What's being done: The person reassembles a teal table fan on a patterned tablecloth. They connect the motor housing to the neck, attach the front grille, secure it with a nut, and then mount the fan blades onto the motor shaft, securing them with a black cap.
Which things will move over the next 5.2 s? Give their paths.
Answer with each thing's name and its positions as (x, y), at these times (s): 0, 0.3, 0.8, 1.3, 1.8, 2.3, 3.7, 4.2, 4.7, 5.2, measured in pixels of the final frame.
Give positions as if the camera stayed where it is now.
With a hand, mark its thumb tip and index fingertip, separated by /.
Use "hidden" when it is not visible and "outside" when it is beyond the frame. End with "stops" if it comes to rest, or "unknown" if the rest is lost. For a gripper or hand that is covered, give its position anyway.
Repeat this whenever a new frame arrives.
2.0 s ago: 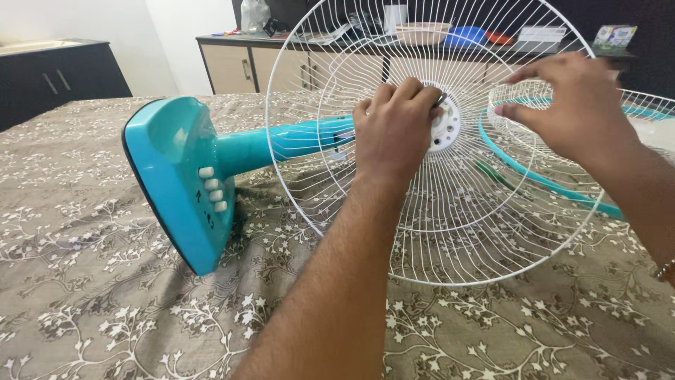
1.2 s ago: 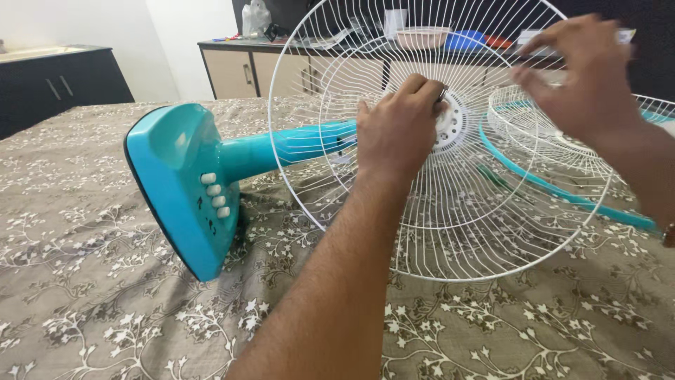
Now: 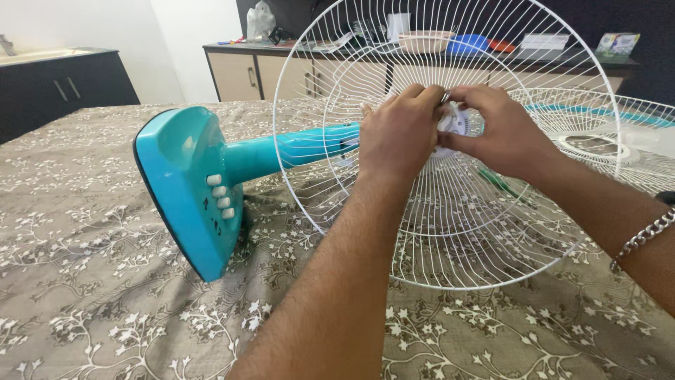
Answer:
right hand: (434, 146)/(442, 100) (435, 147)/(446, 103) (439, 144)/(449, 104) (433, 144)/(446, 104) (437, 146)/(442, 107) (433, 148)/(462, 107) (435, 145)/(465, 92) (437, 139)/(470, 91) (430, 158)/(456, 84) (434, 148)/(458, 99)

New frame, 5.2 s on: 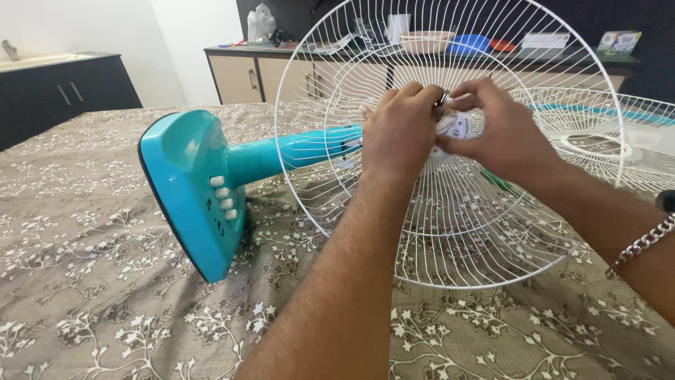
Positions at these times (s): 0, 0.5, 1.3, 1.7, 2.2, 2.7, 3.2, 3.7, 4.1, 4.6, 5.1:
left hand: (438, 108)/(437, 98) (442, 109)/(439, 98) (454, 104)/(451, 107) (468, 153)/(454, 106) (462, 148)/(448, 95) (460, 143)/(445, 89) (463, 147)/(445, 88) (463, 146)/(446, 92) stops
right hand: (434, 149)/(457, 100) (454, 132)/(480, 108) (576, 51)/(577, 37) (581, 50)/(611, 21) (460, 143)/(459, 108) (447, 146)/(451, 103) (444, 146)/(451, 98) (444, 145)/(441, 104) (447, 141)/(463, 119) (446, 135)/(451, 124) (448, 144)/(454, 110)

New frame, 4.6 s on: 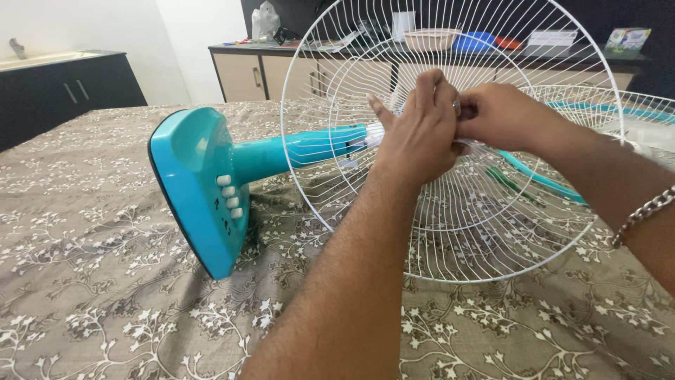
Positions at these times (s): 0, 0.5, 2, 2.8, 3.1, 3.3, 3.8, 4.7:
white plastic lock nut: (460, 121) (460, 119) hidden (452, 130) (454, 130) (454, 126) (454, 128) (442, 121)
left hand: (468, 145)/(453, 96) (468, 144)/(453, 95) (462, 146)/(448, 92) (455, 108)/(453, 106) (454, 110)/(448, 110) (452, 111)/(450, 107) (453, 112)/(448, 105) (345, 134)/(306, 114)
right hand: (450, 135)/(456, 123) (453, 144)/(459, 110) (448, 144)/(463, 146) (448, 150)/(461, 117) (437, 142)/(463, 128) (434, 142)/(460, 128) (450, 147)/(460, 113) (436, 143)/(452, 100)

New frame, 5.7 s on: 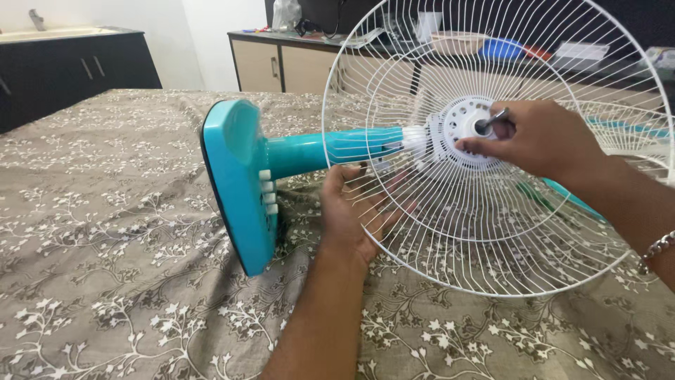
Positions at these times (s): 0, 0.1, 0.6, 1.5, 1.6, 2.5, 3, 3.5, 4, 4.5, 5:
teal table fan body: (285, 156) (284, 156) (286, 157) (290, 147) (290, 149) (289, 141) (291, 142) (288, 171) (282, 159) (283, 161) (292, 160)
white wire rear grille: (478, 133) (475, 133) (483, 132) (477, 124) (470, 127) (466, 140) (472, 135) (475, 158) (483, 154) (495, 148) (496, 147)
white plastic lock nut: (480, 129) (479, 128) (480, 127) (478, 120) (472, 124) (477, 127) (481, 116) (477, 150) (485, 148) (504, 146) (504, 144)
left hand: (353, 168)/(384, 163) (352, 168)/(380, 163) (353, 174)/(379, 163) (321, 128)/(378, 129) (322, 127)/(381, 128) (323, 125)/(358, 117) (324, 126)/(363, 118) (318, 150)/(375, 150) (335, 149)/(301, 154) (513, 146)/(503, 128) (505, 134)/(498, 133)
right hand: (466, 153)/(501, 139) (466, 152)/(500, 127) (471, 155)/(481, 114) (465, 142)/(482, 106) (461, 143)/(477, 107) (464, 136)/(476, 111) (469, 137)/(487, 112) (463, 162)/(491, 137) (486, 176)/(496, 135) (494, 166)/(497, 129) (478, 163)/(509, 145)

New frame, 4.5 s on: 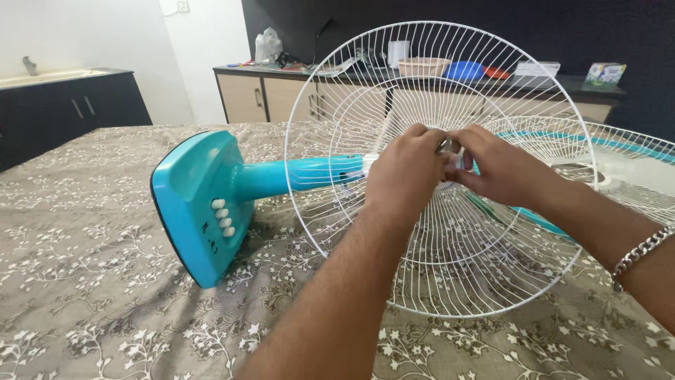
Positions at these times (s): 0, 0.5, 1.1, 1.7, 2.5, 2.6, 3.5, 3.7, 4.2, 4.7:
left hand: (451, 159)/(444, 144) (447, 149)/(443, 148) (454, 151)/(446, 147) (451, 147)/(443, 144) (450, 143)/(445, 141) (450, 145)/(443, 141) (449, 140)/(443, 144) (446, 141)/(441, 141) (452, 143)/(443, 142) (453, 145)/(443, 141)
right hand: (443, 178)/(445, 145) (430, 175)/(457, 159) (448, 177)/(448, 148) (431, 171)/(454, 157) (444, 173)/(455, 141) (437, 174)/(455, 141) (430, 165)/(457, 159) (431, 167)/(458, 152) (454, 169)/(451, 153) (445, 174)/(456, 141)

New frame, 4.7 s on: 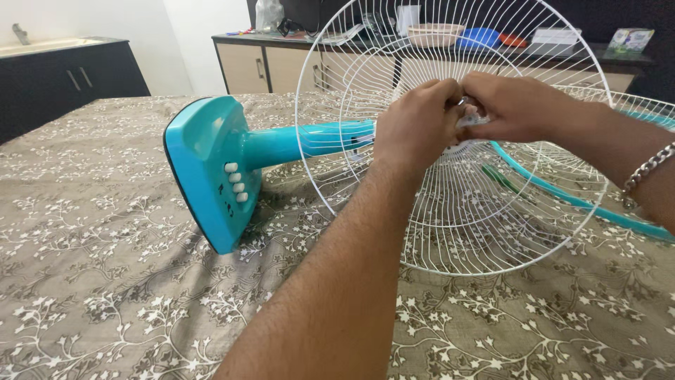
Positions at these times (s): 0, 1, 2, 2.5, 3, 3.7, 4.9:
left hand: (468, 108)/(457, 105) (468, 105)/(461, 109) (389, 112)/(371, 85) (321, 152)/(308, 168) (311, 153)/(332, 158) (301, 150)/(313, 159) (413, 55)/(393, 54)
right hand: (456, 141)/(470, 105) (443, 144)/(473, 126) (517, 80)/(536, 91) (626, 150)/(630, 163) (652, 180)/(662, 189) (638, 194)/(653, 198) (618, 93)/(628, 57)

